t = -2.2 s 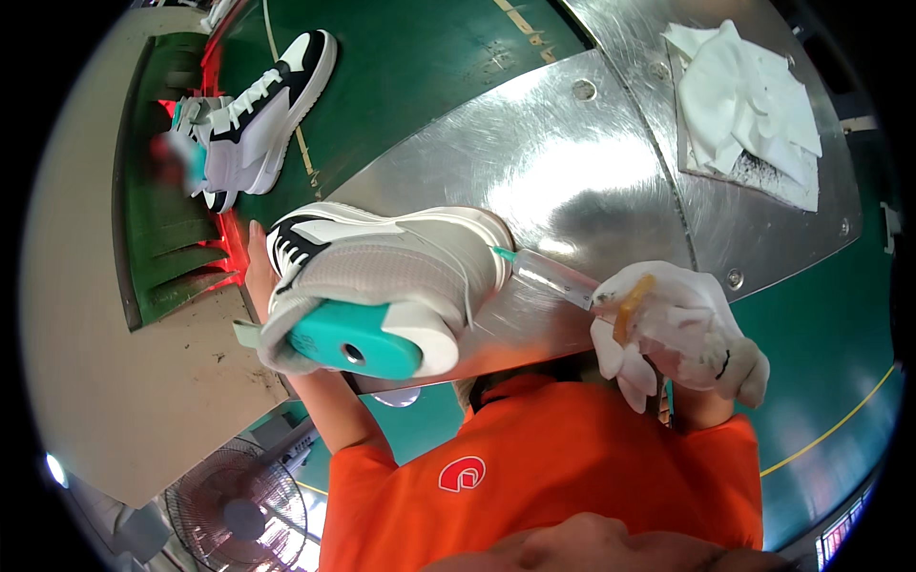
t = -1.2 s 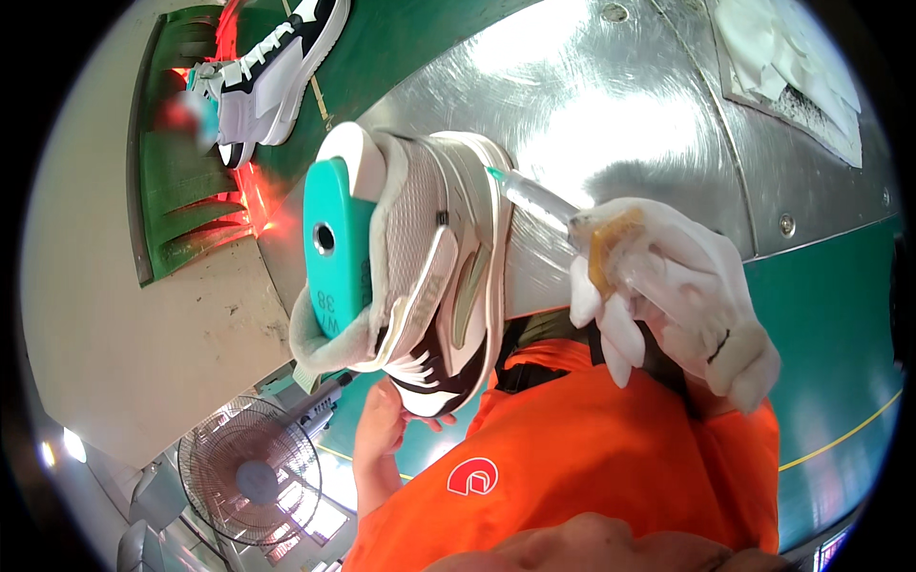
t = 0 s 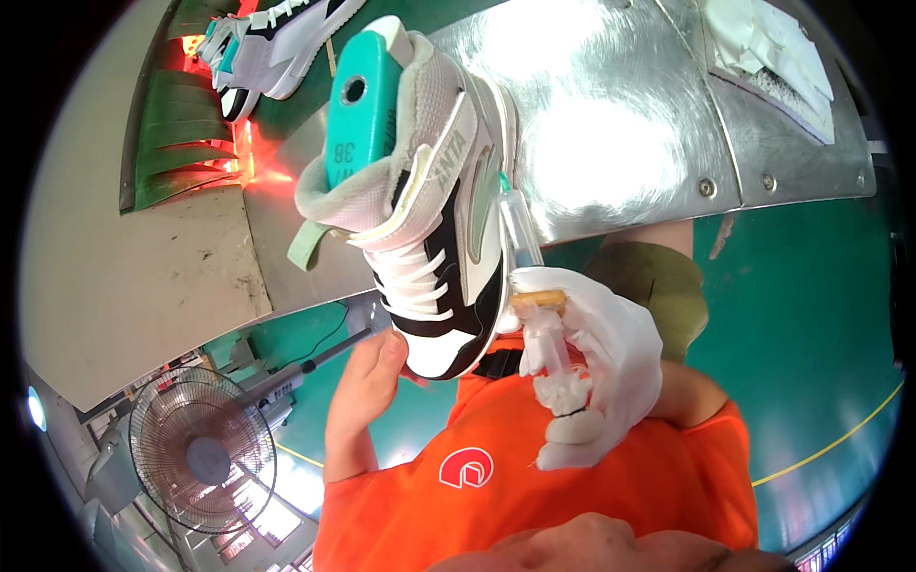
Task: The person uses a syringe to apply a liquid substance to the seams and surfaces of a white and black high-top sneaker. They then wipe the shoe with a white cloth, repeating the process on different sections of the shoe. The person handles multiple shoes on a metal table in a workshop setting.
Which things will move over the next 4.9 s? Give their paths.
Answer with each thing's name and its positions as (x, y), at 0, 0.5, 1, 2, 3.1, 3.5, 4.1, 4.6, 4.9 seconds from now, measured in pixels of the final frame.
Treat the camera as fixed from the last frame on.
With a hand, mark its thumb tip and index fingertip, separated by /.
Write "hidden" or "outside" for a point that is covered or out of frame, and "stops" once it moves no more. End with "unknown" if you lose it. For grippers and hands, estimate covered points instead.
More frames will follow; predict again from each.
clear syringe with green tip: (530, 272) (661, 150) (782, 84) outside outside (664, 83) (708, 16) outside outside
white and black high-top sneaker: (429, 200) (436, 219) (426, 184) (461, 170) (463, 165) (462, 167) (441, 153) (447, 152) (446, 144)
left hand: (401, 338)/(424, 343) (386, 191)/(465, 160) (361, 265)/(358, 244) (366, 243)/(329, 191) (374, 249)/(333, 182) (382, 248)/(331, 184) (352, 202)/(317, 133) (367, 218)/(329, 142) (356, 188)/(328, 119)
right hand: (539, 457)/(521, 294) (579, 336)/(650, 147) (689, 151)/(762, 74) (589, 59)/outside (588, 37)/outside (647, 196)/(613, 91) (658, 93)/(658, 33) outside outside

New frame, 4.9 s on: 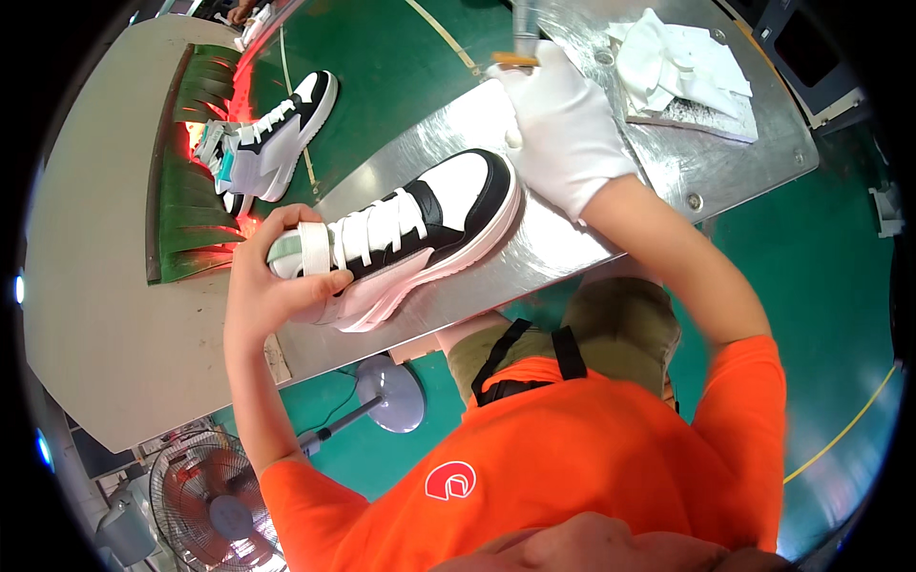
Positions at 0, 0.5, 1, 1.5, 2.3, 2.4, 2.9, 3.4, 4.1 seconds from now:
clear syringe with green tip: (524, 36) (486, 29) (675, 104) (703, 154) (656, 122) (642, 117) hidden hidden hidden
white and black high-top sneaker: (401, 240) (393, 240) (332, 91) (282, 114) stops
white and black high-top sneaker: hidden hidden outside outside (220, 185) (291, 241) (314, 271) stops
left hand: (340, 279)/(316, 227) (339, 261)/(323, 216) (306, 82)/(281, 76) outside (159, 161)/(176, 167) (220, 222)/(233, 212) (297, 397)/(301, 395) (295, 446)/(285, 454) (316, 407)/(311, 417)
right hand: (508, 88)/(521, 66) (484, 89)/(491, 55) (634, 187)/(674, 94) (617, 222)/(682, 156) (634, 150)/(668, 85) (601, 150)/(645, 81) (642, 117)/(699, 66) (525, 91)/(548, 22) (633, 98)/(664, 36)

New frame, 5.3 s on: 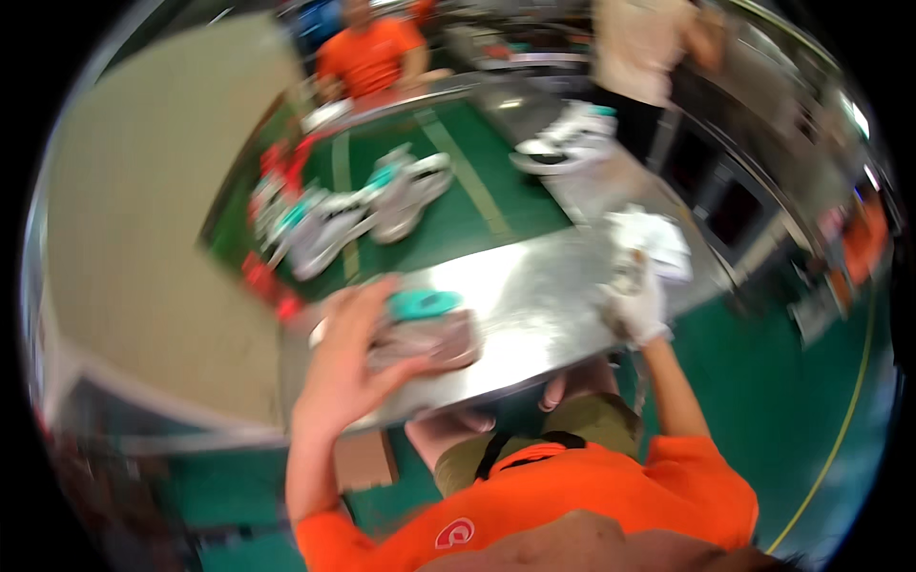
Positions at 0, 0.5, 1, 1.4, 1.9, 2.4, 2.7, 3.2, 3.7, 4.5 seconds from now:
clear syringe with green tip: (634, 262) (629, 270) (622, 262) (645, 257) (641, 271) (526, 285) (516, 293) (516, 296) (524, 288) (551, 279)
white and black high-top sneaker: (412, 332) (391, 358) (388, 364) (478, 294) (483, 340) (480, 363) (481, 360) (481, 359) (486, 360) (492, 361)
left hand: (396, 358)/(367, 285) (363, 296)/(349, 320) (392, 331)/(378, 323) (469, 321)/(480, 264) (463, 374)/(479, 360) (467, 386)/(478, 368) stops
right hand: (591, 284)/(622, 246) (591, 296)/(617, 262) (600, 297)/(618, 260) (634, 285)/(639, 252) (646, 310)/(637, 271) (599, 255)/(533, 284) (580, 259)/(521, 292) (553, 276)/(521, 297) (551, 267)/(532, 294) (633, 217)/(559, 279)

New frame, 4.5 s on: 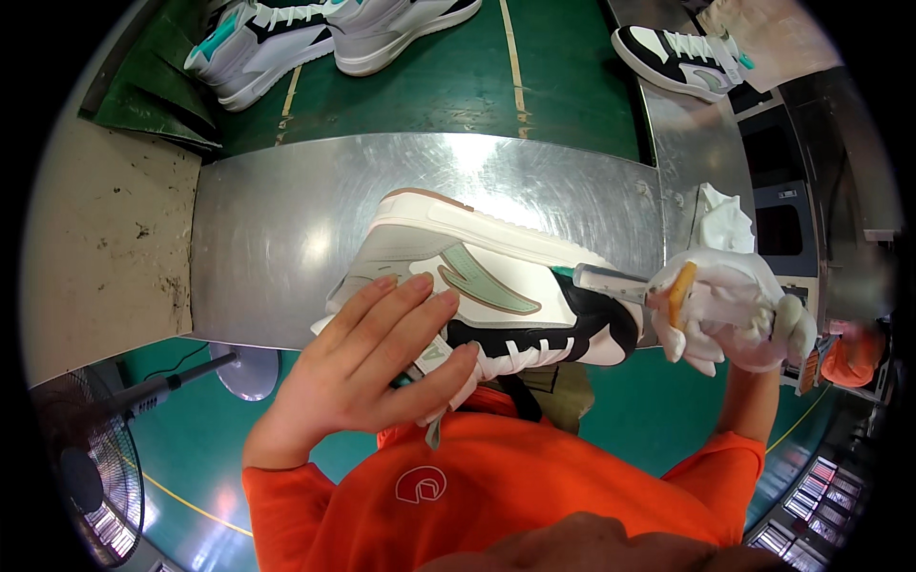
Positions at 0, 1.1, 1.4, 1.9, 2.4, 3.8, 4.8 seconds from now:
clear syringe with green tip: (647, 293) (686, 338) (692, 333) (670, 330) (677, 323) (685, 266) (727, 273)
white and black high-top sneaker: (479, 293) (523, 288) (528, 277) (512, 266) (543, 280) (528, 287) (645, 331)
left hand: (435, 362)/(459, 354) (431, 335)/(448, 285) (431, 308)/(470, 220) (428, 302)/(468, 184) (491, 381)/(492, 259) (616, 274)/(593, 223) (675, 280)/(712, 129)
right hand: (814, 359)/(650, 288) (752, 405)/(675, 331) (746, 378)/(686, 338) (714, 337)/(646, 328) (715, 339)/(651, 319) (623, 305)/(675, 255) (689, 316)/(717, 260)

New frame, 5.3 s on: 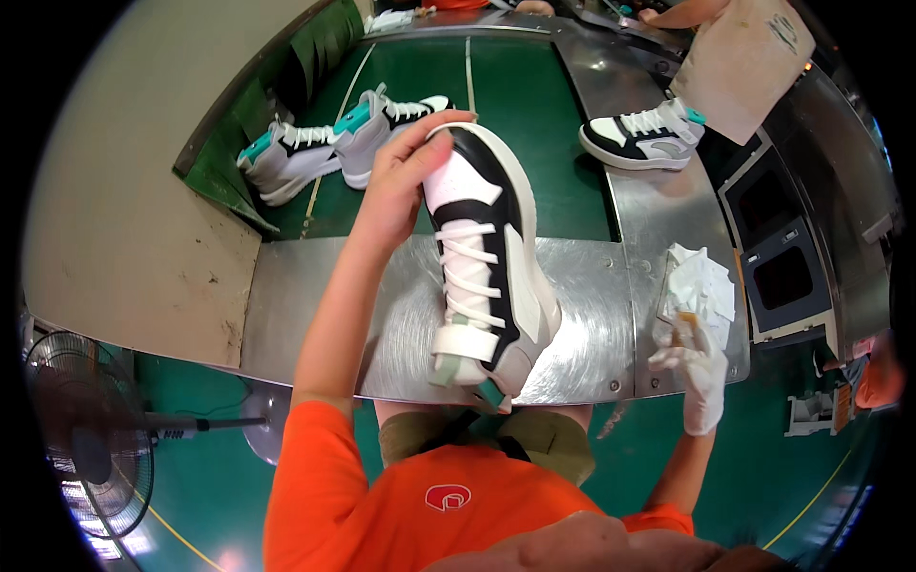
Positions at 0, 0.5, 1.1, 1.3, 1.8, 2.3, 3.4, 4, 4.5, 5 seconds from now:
clear syringe with green tip: (684, 320) (666, 318) (478, 144) (484, 168) (677, 328) (545, 265) (543, 274) (549, 320) (553, 346) (579, 360)
white and black high-top sneaker: (490, 265) (465, 281) (471, 313) (472, 315) (470, 312) (468, 312) (472, 315) (464, 329) (456, 337) (458, 339)
left hand: (449, 138)/(469, 119) (398, 180)/(424, 167) (426, 201)/(452, 188) (428, 198)/(453, 187) (420, 199)/(448, 186) (425, 199)/(451, 187) (419, 197)/(446, 187) (401, 192)/(434, 189) (395, 189)/(432, 187) (396, 187)/(434, 186)
right hand: (670, 356)/(679, 312) (670, 354)/(659, 315) (483, 203)/(494, 133) (490, 247)/(507, 150) (658, 364)/(666, 328) (585, 300)/(540, 261) (591, 307)/(548, 272) (597, 340)/(553, 315) (607, 370)/(557, 343) (649, 393)/(588, 361)

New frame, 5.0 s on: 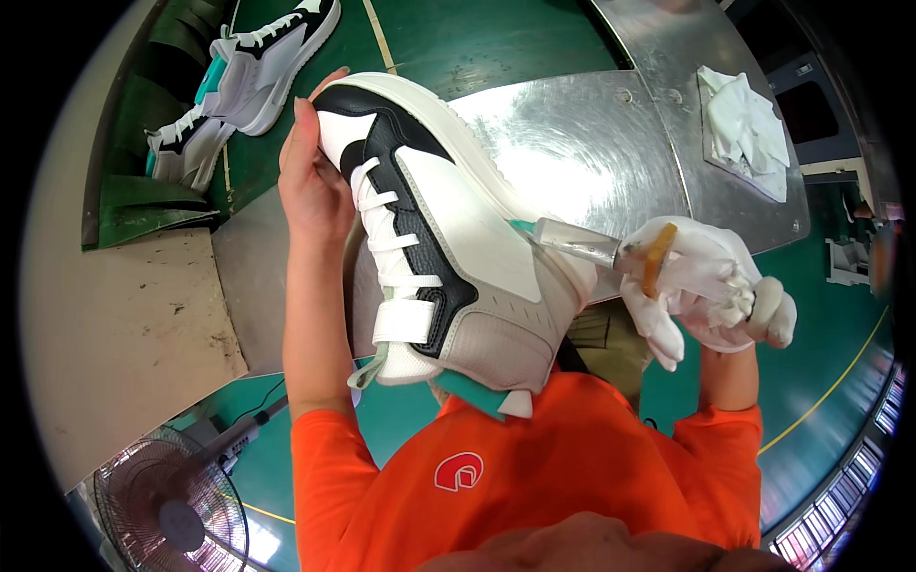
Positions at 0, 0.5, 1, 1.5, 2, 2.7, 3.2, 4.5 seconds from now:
clear syringe with green tip: (623, 255) (643, 283) (668, 282) (663, 285) (650, 289) (629, 329) (622, 342) (787, 215)
white and black high-top sneaker: (451, 250) (447, 246) (442, 243) (397, 260) (407, 265) (463, 293) (470, 300) (471, 197)
left hand: (291, 105)/(346, 77) (299, 102)/(351, 78) (311, 108)/(350, 110) (286, 155)/(317, 168) (307, 321)/(318, 307) (487, 435)/(473, 384) (495, 431)/(497, 381) (407, 215)/(366, 153)
right hand: (735, 305)/(634, 249) (740, 342)/(646, 280) (712, 315)/(661, 284) (697, 318)/(654, 288) (669, 297)/(637, 294) (662, 390)/(605, 317) (651, 402)/(608, 332) (755, 247)/(782, 198)

